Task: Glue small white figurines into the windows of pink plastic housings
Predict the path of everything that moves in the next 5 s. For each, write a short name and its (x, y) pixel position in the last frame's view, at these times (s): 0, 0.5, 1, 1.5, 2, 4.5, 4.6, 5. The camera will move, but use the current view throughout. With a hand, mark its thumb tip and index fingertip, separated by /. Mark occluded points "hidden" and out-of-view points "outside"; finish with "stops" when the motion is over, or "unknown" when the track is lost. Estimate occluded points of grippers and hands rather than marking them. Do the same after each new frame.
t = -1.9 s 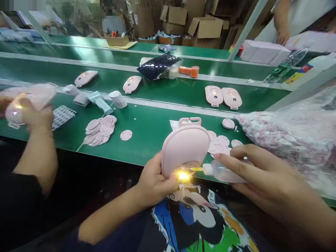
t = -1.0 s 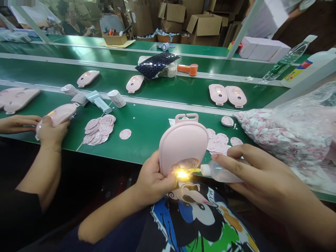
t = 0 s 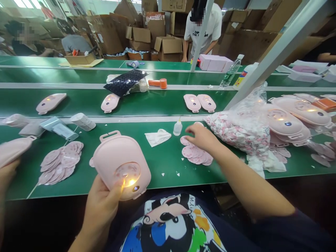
pink plastic housing: (121, 167) (146, 166) (156, 173) (152, 177) (147, 176) hidden hidden hidden
pink patterned paper disc: hidden (188, 151) (154, 182) (173, 173) (238, 115) hidden hidden hidden
left hand: (126, 172)/(121, 166) (143, 171)/(142, 163) (153, 181)/(152, 167) (148, 181)/(149, 168) (145, 177)/(143, 168) (30, 148)/(51, 144) (20, 146)/(39, 143) unknown
right hand: (185, 138)/(185, 133) (190, 155)/(192, 158) (170, 187)/(159, 180) (188, 165)/(174, 165) (240, 118)/(234, 115) unknown

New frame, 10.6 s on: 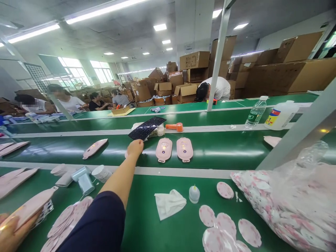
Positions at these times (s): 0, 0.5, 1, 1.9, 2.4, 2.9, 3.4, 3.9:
pink plastic housing: (128, 153) (133, 155) (151, 237) outside outside outside outside outside
clear glue bottle with yellow nozzle: (194, 194) (194, 194) (194, 194) (194, 194) (194, 194) (196, 194) outside outside
pink patterned paper disc: hidden hidden (215, 244) outside hidden hidden hidden hidden
left hand: (146, 140)/(144, 139) (133, 147)/(135, 147) (149, 234)/(149, 218) outside/(152, 244) outside/(147, 237) outside/(144, 239) outside outside

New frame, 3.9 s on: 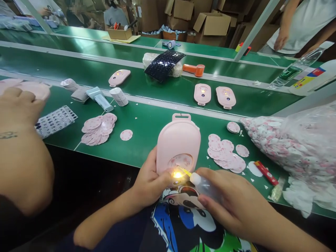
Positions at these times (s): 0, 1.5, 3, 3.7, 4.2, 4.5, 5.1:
pink plastic housing: (178, 150) (167, 138) stops
clear glue bottle with yellow nozzle: (206, 187) (226, 179) (236, 188) (235, 189) (231, 189) (235, 191) (232, 190)
white tissue: hidden (194, 126) (207, 150) (188, 128) (217, 171) (201, 154) (215, 164)
left hand: (175, 169)/(170, 145) (190, 124)/(192, 125) (200, 143)/(195, 142) (180, 125)/(177, 124) (213, 166)/(210, 164) (199, 146)/(193, 147) (200, 164)/(209, 165)
right hand: (202, 192)/(195, 177) (222, 181)/(215, 167) (229, 191)/(216, 173) (225, 188)/(213, 174) (221, 190)/(211, 172) (227, 192)/(211, 177) (221, 194)/(212, 177)

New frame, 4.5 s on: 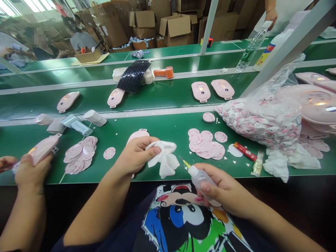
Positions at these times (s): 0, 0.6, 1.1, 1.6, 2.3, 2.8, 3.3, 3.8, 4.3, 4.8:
clear glue bottle with yellow nozzle: (203, 182) (201, 182) (203, 182) (203, 185) (201, 189) (200, 190) stops
white tissue: (164, 157) (176, 163) (168, 151) (175, 167) (170, 173) (173, 178) (172, 170) (162, 161) (173, 180) (174, 177)
left hand: (164, 149)/(163, 151) (169, 165)/(175, 164) (158, 148)/(161, 147) (168, 167)/(175, 165) (164, 171)/(170, 171) (163, 174)/(167, 174) (167, 169)/(168, 166) (160, 157)/(165, 156) (167, 167)/(168, 167) (164, 173)/(169, 173)
right hand: (195, 185)/(188, 173) (194, 188)/(188, 173) (198, 186)/(191, 175) (198, 191)/(191, 176) (196, 197)/(188, 180) (194, 199)/(185, 184) (196, 201)/(187, 182) (194, 198)/(187, 179) (194, 199)/(186, 181) (192, 200)/(185, 181)

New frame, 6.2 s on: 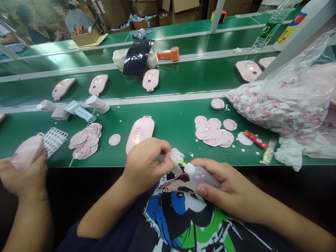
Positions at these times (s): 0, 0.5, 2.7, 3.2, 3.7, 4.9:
pink plastic housing: (151, 79) (151, 79) (151, 79) (185, 52) (151, 81) (165, 165)
clear glue bottle with yellow nozzle: (202, 177) (205, 180) (236, 154) hidden hidden (235, 191)
white tissue: (176, 159) (178, 162) (181, 108) stops
left hand: (159, 149)/(164, 152) (168, 157)/(171, 160) (174, 82)/(172, 82) (170, 66)/(168, 69) (144, 107)/(146, 98) (166, 184)/(164, 155)
right hand: (196, 186)/(186, 171) (199, 189)/(189, 177) (238, 157)/(215, 145) unknown

